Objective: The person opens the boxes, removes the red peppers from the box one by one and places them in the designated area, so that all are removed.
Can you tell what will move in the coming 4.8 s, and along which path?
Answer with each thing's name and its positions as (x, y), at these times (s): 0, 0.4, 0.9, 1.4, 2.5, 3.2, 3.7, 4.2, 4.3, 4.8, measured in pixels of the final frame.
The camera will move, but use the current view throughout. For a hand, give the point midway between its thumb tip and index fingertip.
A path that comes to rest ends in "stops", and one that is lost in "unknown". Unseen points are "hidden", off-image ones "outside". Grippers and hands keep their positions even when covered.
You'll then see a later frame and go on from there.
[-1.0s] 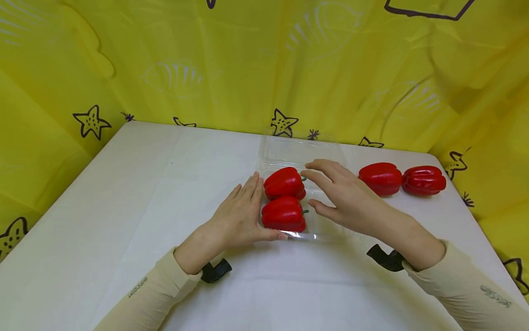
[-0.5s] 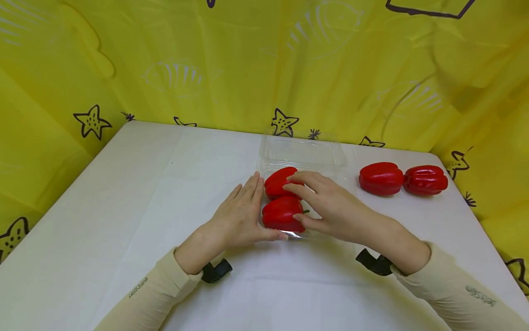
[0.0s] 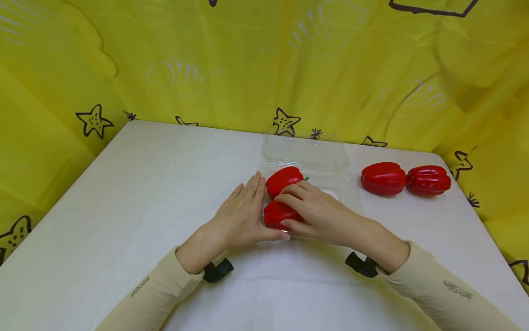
red bell pepper: (286, 214) (287, 215) (290, 214) (293, 214) (299, 212) (302, 211) (310, 208) (319, 204) (322, 203) (333, 196)
right hand: (283, 214) (281, 214) (288, 215) (292, 216) (295, 217) (294, 213) (302, 206) (313, 203) (316, 203) (327, 199)

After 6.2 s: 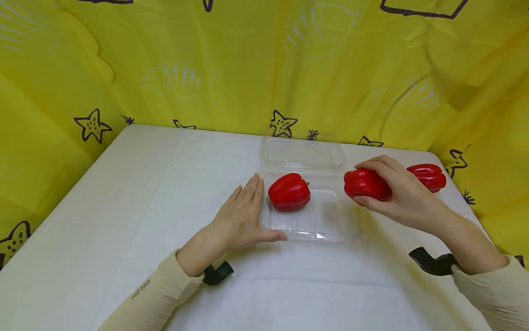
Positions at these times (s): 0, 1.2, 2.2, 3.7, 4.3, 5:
red bell pepper: (367, 186) (387, 190) (388, 207) stops
right hand: (362, 187) (384, 192) (382, 209) (375, 193) (341, 188) (302, 194)

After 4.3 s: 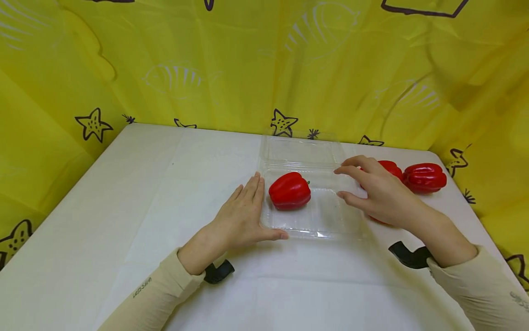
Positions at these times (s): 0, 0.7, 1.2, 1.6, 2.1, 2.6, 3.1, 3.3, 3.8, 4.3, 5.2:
red bell pepper: (289, 190) (289, 190) (289, 192) (289, 192) (292, 193) (293, 195) (295, 190) (299, 187) (313, 182) (328, 179) (368, 174)
right hand: (342, 187) (302, 193) (287, 199) (286, 199) (289, 194) (291, 195) (293, 189) (297, 187) (312, 182) (327, 178) (369, 173)

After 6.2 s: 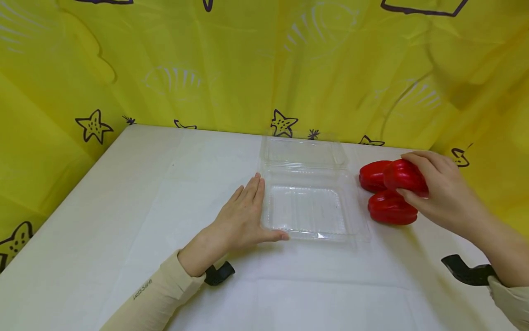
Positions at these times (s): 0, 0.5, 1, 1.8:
red bell pepper: (407, 177) (430, 183) (438, 188) (434, 205)
right hand: (409, 178) (433, 182) (442, 189) (432, 206)

